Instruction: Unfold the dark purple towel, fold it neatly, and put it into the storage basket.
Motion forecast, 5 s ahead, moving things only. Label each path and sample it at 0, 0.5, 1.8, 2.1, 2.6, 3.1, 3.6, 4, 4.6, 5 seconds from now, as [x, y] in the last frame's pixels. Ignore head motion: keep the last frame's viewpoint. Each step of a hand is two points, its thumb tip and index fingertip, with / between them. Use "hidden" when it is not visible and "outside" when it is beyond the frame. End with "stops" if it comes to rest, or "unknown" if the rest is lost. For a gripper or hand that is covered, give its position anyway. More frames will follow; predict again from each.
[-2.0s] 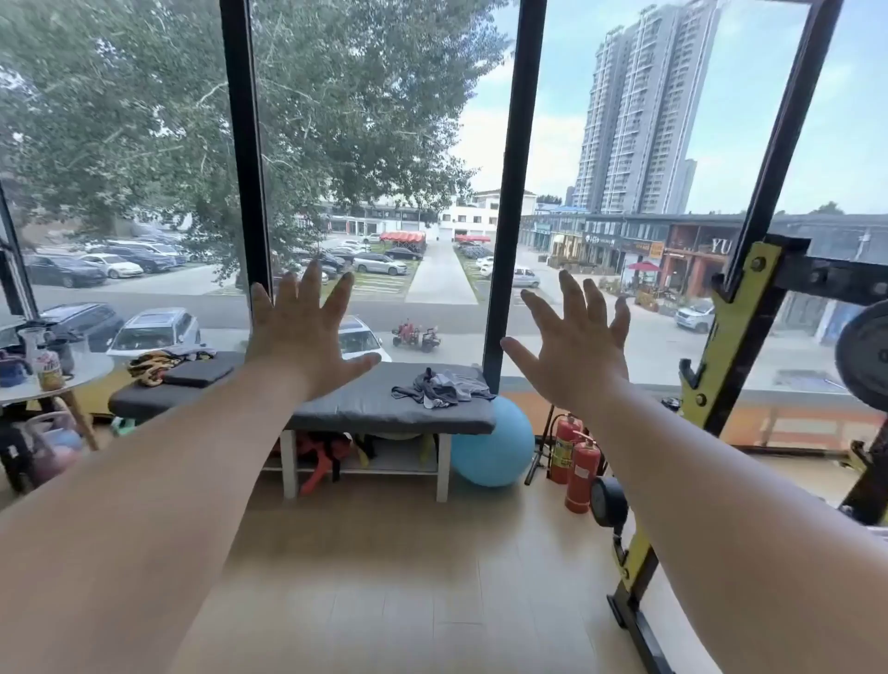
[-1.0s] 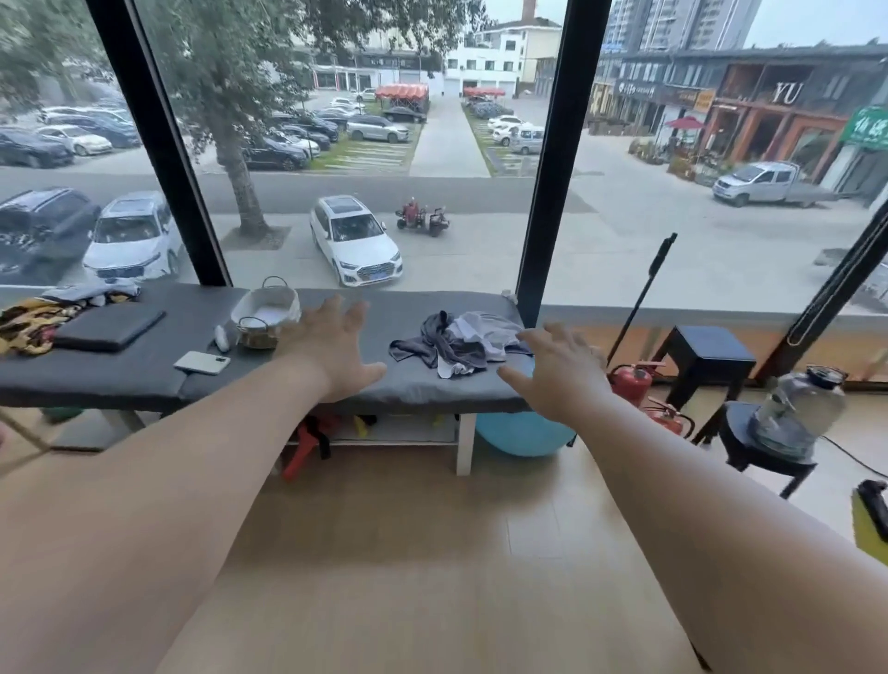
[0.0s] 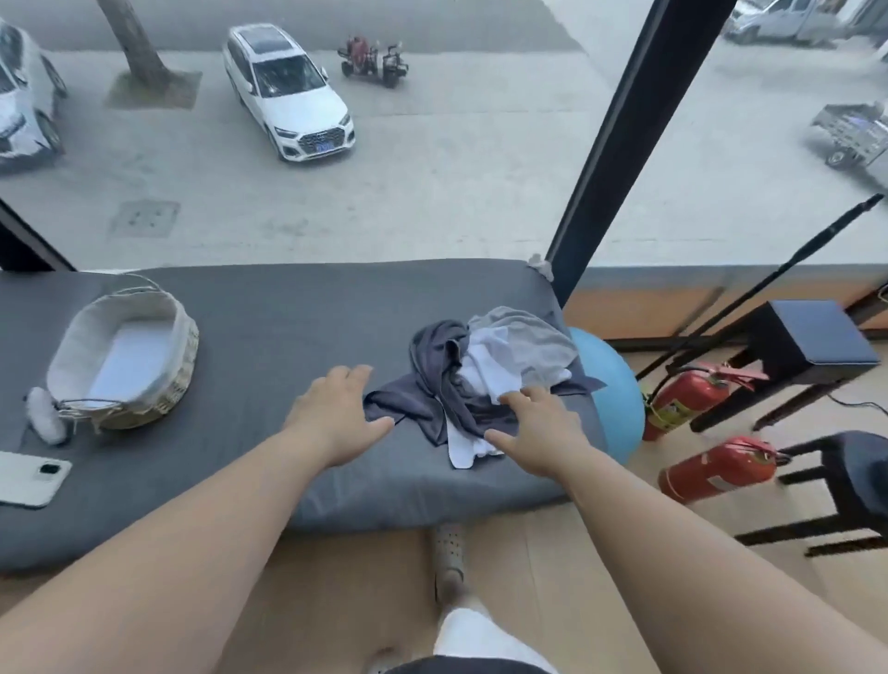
dark purple towel: [436, 382] [438, 370] [399, 355] [342, 368] [306, 435] [333, 454] [345, 411] [345, 400] stops
second dark purple towel: hidden [412, 378] [412, 378] [412, 378] [412, 378] [412, 378] [412, 378] [429, 349] [445, 395] [463, 390]
white towel: [488, 372] [488, 372] [488, 372] [488, 372] [488, 372] [488, 372] [488, 372] [488, 370] [511, 366] [500, 371]
left hand: [393, 415]/[367, 367] [428, 344]/[413, 346] [365, 271]/[365, 274] [276, 284]/[274, 289] [206, 392]/[197, 394] [270, 370]/[267, 376] [300, 326]/[296, 328] [352, 393]/[343, 366] [375, 426]/[365, 391] [340, 414]/[332, 382]
right hand: [487, 428]/[500, 399] [453, 357]/[458, 348] [438, 339]/[432, 341] [417, 359]/[410, 366] [358, 381]/[361, 382] [398, 368]/[397, 371] [404, 317]/[406, 323] [418, 376]/[412, 354] [462, 386]/[455, 384] [419, 394]/[416, 382]

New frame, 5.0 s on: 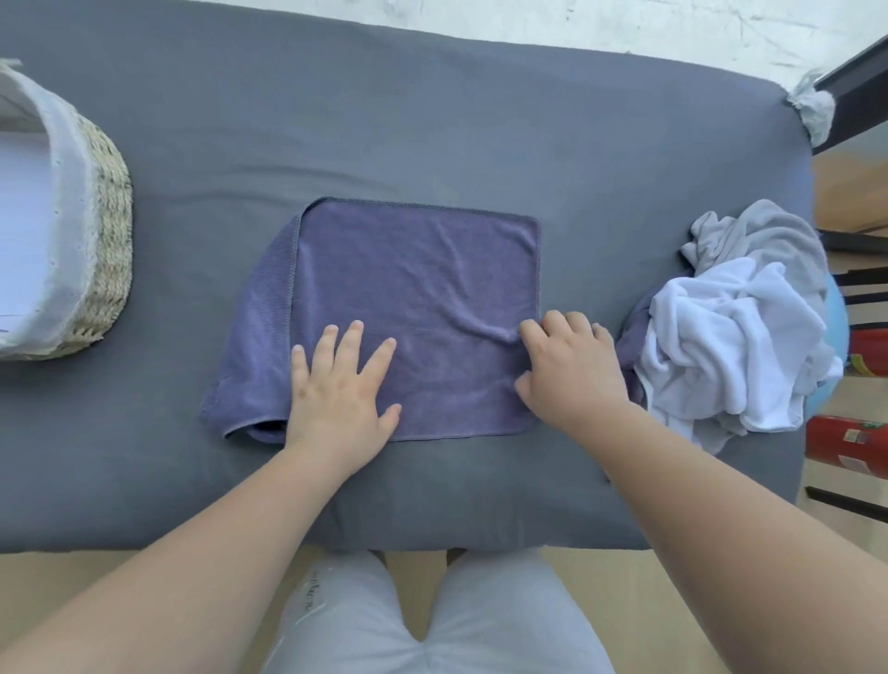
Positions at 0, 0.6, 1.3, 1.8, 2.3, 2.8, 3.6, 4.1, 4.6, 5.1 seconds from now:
dark purple towel: [395, 320] [386, 317] [357, 319] [365, 329] [368, 337] [384, 333] [307, 271] [326, 276] [343, 286] [321, 343]
left hand: [401, 401]/[387, 333] [199, 373]/[200, 376] [187, 370]/[154, 406] [228, 398]/[213, 401] [205, 408]/[188, 410] [228, 413]/[224, 376] [104, 415]/[72, 441] [172, 414]/[157, 407] [192, 450]/[178, 441] [227, 445]/[215, 442]
right hand: [543, 382]/[543, 359] [343, 422]/[373, 342] [368, 427]/[407, 357] [528, 396]/[523, 369] [379, 412]/[396, 352] [252, 348]/[273, 321] [116, 261]/[126, 241] [193, 275]/[175, 256] [203, 307]/[223, 287] [260, 234]/[253, 221]

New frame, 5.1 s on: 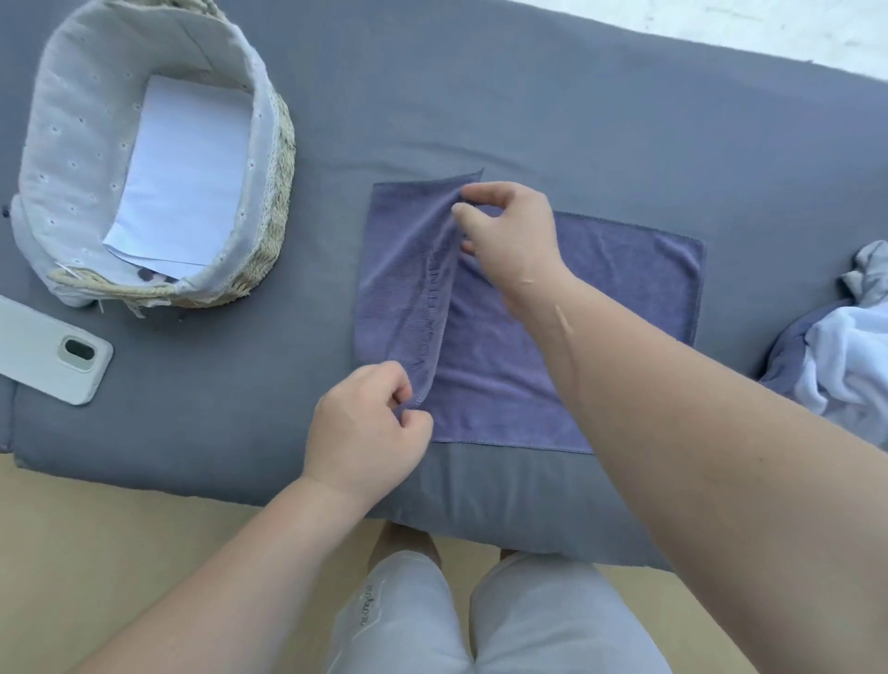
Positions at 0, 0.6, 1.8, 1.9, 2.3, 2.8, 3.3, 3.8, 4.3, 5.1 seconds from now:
dark purple towel: [506, 327] [544, 325] [605, 316] [598, 305] [538, 305] [468, 315] [470, 317] [487, 320] [498, 328] [522, 341]
left hand: [401, 415]/[395, 410] [522, 417]/[522, 413] [493, 383]/[476, 391] [486, 398]/[472, 407] [412, 399]/[397, 403] [417, 376]/[403, 360] [544, 439]/[529, 416] [539, 445]/[535, 441] [556, 443]/[552, 442] [580, 473]/[582, 466]
right hand: [457, 209]/[453, 195] [571, 270]/[569, 234] [524, 292]/[520, 256] [485, 273]/[484, 237] [415, 270]/[443, 218] [514, 274]/[526, 253] [577, 303]/[580, 279] [586, 265]/[586, 249] [610, 284]/[606, 269] [655, 334]/[648, 296]

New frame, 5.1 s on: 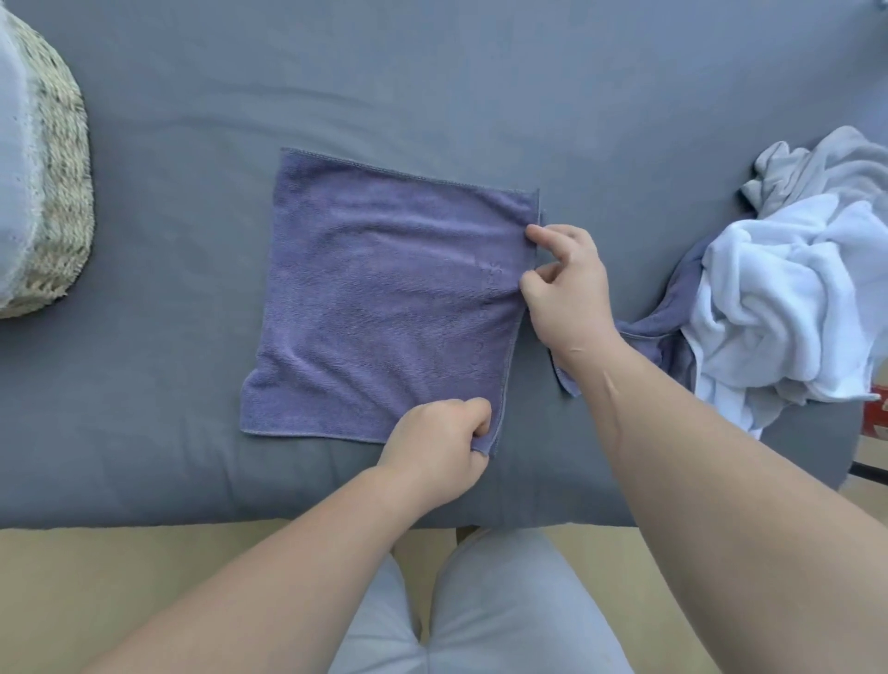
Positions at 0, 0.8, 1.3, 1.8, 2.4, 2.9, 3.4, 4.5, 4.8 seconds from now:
dark purple towel: [391, 306] [400, 313] [401, 316] [394, 241] [398, 204] [397, 215] [407, 226] [375, 243] [373, 259]
left hand: [472, 441]/[474, 434] [366, 314]/[332, 241] [330, 183]/[333, 164] [290, 113]/[300, 106] [288, 264]/[257, 288] [271, 273]/[244, 261] [310, 122]/[294, 65] [211, 260]/[224, 259] [240, 301]/[232, 291]
right hand: [536, 278]/[526, 235] [433, 291]/[497, 241] [528, 228]/[539, 205] [530, 145]/[515, 132] [372, 256]/[381, 176] [400, 249]/[454, 175] [493, 150]/[500, 95] [494, 311]/[473, 307] [472, 334]/[468, 330]

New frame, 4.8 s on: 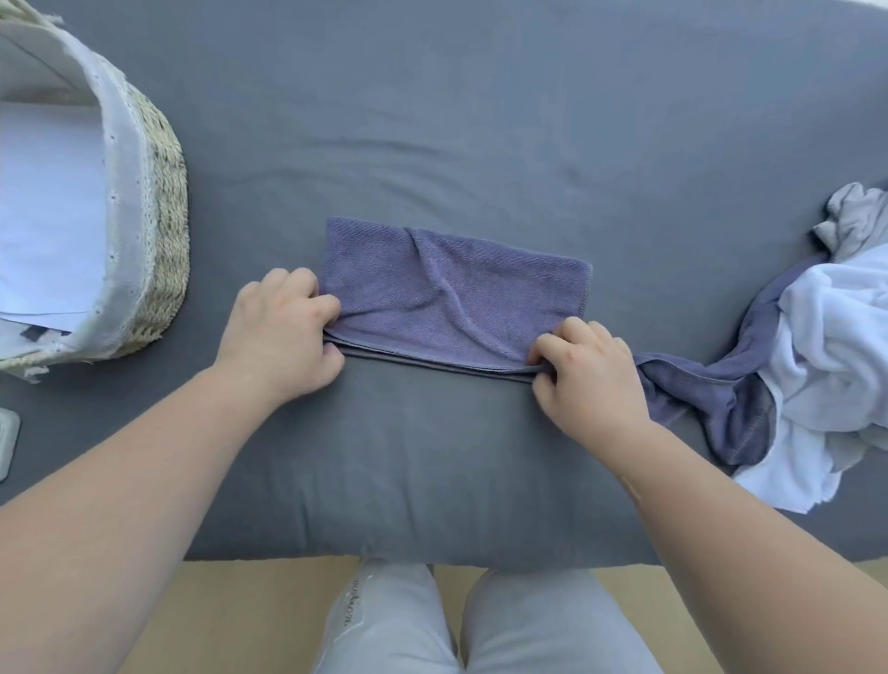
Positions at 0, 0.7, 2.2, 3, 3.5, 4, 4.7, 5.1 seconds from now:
dark purple towel: [451, 303] [447, 301] [449, 316] [452, 317] [450, 321] [508, 317] [535, 312] [534, 315]
left hand: [324, 344]/[316, 334] [335, 222]/[325, 234] [324, 250]/[314, 267] [346, 316]/[330, 311] [347, 320]/[341, 294] [472, 285]/[469, 242] [512, 296]/[490, 249] [526, 316]/[482, 251]
right hand: [546, 376]/[542, 372] [485, 310]/[522, 255] [387, 357]/[432, 259] [375, 362]/[406, 276] [378, 364]/[414, 274] [530, 320]/[543, 274] [562, 320]/[572, 303] [570, 256]/[576, 278]

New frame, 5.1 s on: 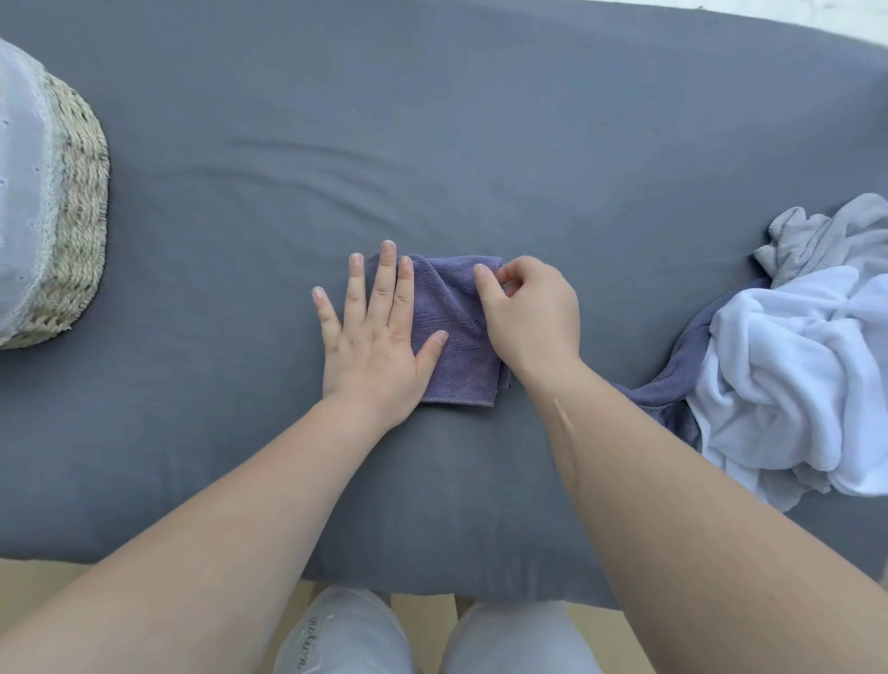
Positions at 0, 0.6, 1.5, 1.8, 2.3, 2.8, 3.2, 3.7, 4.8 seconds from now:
dark purple towel: [447, 327] [435, 322] [372, 312] [362, 298] [387, 319] [394, 332] [389, 354] [232, 500] outside
left hand: [439, 326]/[394, 258] [433, 327]/[384, 264] [335, 297]/[331, 274] [318, 272]/[325, 253] [394, 377]/[367, 306] [387, 386]/[378, 313] [366, 373]/[357, 357] [198, 543]/[212, 471] outside
right hand: [484, 267]/[492, 290] [469, 270]/[487, 244] [390, 407]/[384, 336] [365, 412]/[358, 337] [436, 315]/[435, 305] [418, 305]/[419, 256] [422, 346]/[431, 314] [281, 465]/[269, 347] outside

